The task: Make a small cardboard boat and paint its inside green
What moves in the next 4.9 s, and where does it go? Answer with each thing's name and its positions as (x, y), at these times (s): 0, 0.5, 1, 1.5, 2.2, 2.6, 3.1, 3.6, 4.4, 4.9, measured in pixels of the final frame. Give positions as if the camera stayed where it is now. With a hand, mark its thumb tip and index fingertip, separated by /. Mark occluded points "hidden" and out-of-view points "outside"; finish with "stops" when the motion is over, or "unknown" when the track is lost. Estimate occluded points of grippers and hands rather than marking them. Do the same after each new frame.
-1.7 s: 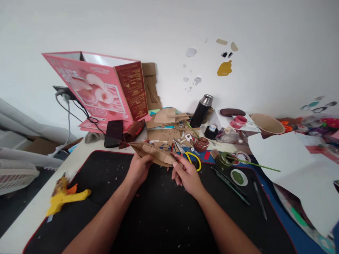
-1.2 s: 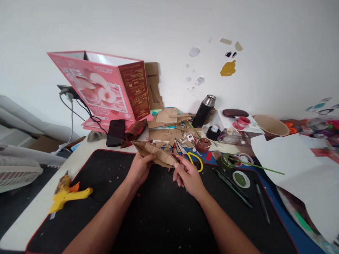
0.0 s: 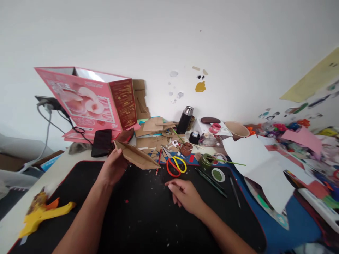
small cardboard boat: (137, 156) (161, 180) (160, 176) (158, 175) (159, 176) (159, 177) (158, 177) (158, 178) (164, 188) (164, 188)
green paintbrush: (229, 162) (229, 162) (229, 162) (224, 151) (219, 151) (222, 152) (239, 152) (224, 151) (214, 152) (214, 157)
left hand: (124, 149)/(128, 145) (155, 179)/(155, 166) (159, 173)/(155, 164) (158, 171)/(156, 159) (159, 172)/(156, 164) (159, 172)/(156, 164) (159, 171)/(157, 164) (160, 173)/(158, 165) (190, 167)/(189, 155) (205, 164)/(201, 154)
right hand: (168, 182)/(164, 186) (196, 168)/(190, 175) (231, 161)/(226, 166) (223, 146)/(224, 156) (218, 150)/(217, 156) (221, 151)/(218, 155) (239, 146)/(233, 152) (222, 148)/(219, 152) (212, 151)/(210, 153) (212, 154)/(210, 157)

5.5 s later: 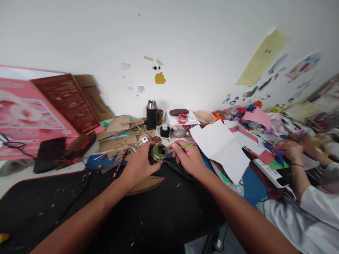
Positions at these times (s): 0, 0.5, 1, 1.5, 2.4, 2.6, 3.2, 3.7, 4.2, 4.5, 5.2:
green paintbrush: (177, 147) (133, 175) (121, 180) (122, 180) (120, 181) (124, 179) (124, 177) (123, 180) (122, 183) (126, 175) (124, 182)
green paint jar: (158, 153) (110, 175) (104, 178) (105, 181) (107, 181) (106, 180) (109, 183) stops
left hand: (159, 160)/(156, 145) (115, 182)/(110, 164) (108, 184)/(103, 169) (110, 187)/(106, 172) (113, 189)/(109, 173) stops
right hand: (172, 143)/(171, 153) (118, 178)/(119, 183) (107, 175)/(118, 187) (106, 179)/(118, 188) (104, 180)/(112, 190) (110, 179)/(118, 189) (111, 176)/(116, 186) (110, 178)/(116, 188) (108, 182)/(113, 191) (112, 176)/(116, 186) (109, 182)/(114, 192)

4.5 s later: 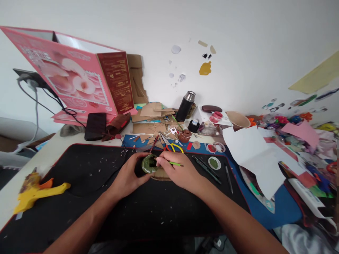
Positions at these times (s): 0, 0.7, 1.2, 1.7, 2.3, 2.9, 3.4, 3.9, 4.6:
small cardboard boat: (161, 175) (161, 175) (161, 175) (161, 175) (161, 175) (161, 175) (169, 173) (159, 170) (159, 169)
green paintbrush: (168, 162) (166, 168) (166, 165) (163, 154) (161, 152) (170, 147) (181, 153) (184, 166) (189, 169)
green paint jar: (149, 164) (148, 164) (147, 163) (141, 155) (135, 155) (141, 153) stops
left hand: (149, 170)/(147, 155) (148, 170)/(147, 155) (146, 168)/(146, 155) (141, 159)/(138, 146) (139, 160)/(134, 148) (132, 155)/(127, 144) (149, 169)/(148, 166) (139, 164)/(135, 169) (138, 165)/(134, 169)
right hand: (157, 160)/(159, 170) (154, 164)/(157, 175) (154, 160)/(158, 171) (152, 151)/(151, 160) (160, 145)/(156, 155) (174, 137)/(167, 148) (188, 141)/(182, 153) (183, 157)/(178, 169) (187, 160)/(183, 173)

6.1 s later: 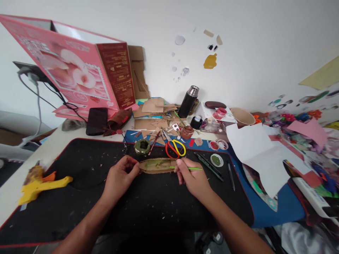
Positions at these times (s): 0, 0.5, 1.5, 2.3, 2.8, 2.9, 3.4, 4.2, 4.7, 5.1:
green paintbrush: (180, 168) (171, 168) (178, 169) (174, 170) (177, 172) (177, 169) (177, 165) (172, 167) (185, 165) (181, 165)
right hand: (177, 158)/(175, 173) (170, 160)/(167, 173) (176, 158)/(175, 173) (173, 161)/(170, 175) (178, 162)/(174, 176) (174, 161)/(171, 175) (174, 159)/(172, 172) (170, 160)/(168, 174) (182, 158)/(179, 171) (179, 158)/(177, 171)

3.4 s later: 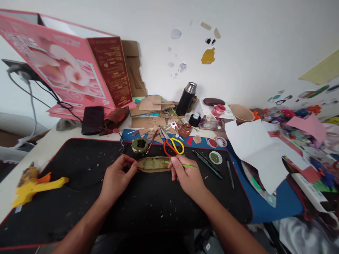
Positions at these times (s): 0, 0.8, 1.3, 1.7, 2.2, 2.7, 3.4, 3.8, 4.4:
green paintbrush: (175, 164) (170, 166) (183, 163) (179, 163) (179, 166) (177, 168) (182, 165) (177, 167) (182, 166)
right hand: (172, 158)/(170, 171) (168, 159)/(165, 173) (179, 156)/(177, 169) (176, 157)/(175, 170) stops

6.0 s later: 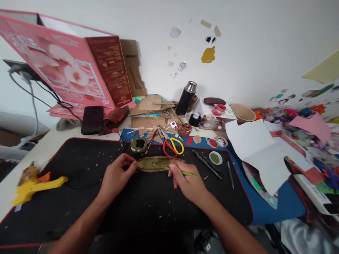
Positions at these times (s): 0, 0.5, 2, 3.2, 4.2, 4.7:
green paintbrush: (174, 171) (169, 170) (189, 166) (190, 165) (190, 165) (194, 164)
right hand: (172, 162)/(170, 177) (165, 163)/(164, 177) (186, 156)/(184, 171) (187, 155)/(185, 169) (185, 155)/(184, 170) (189, 153)/(188, 168)

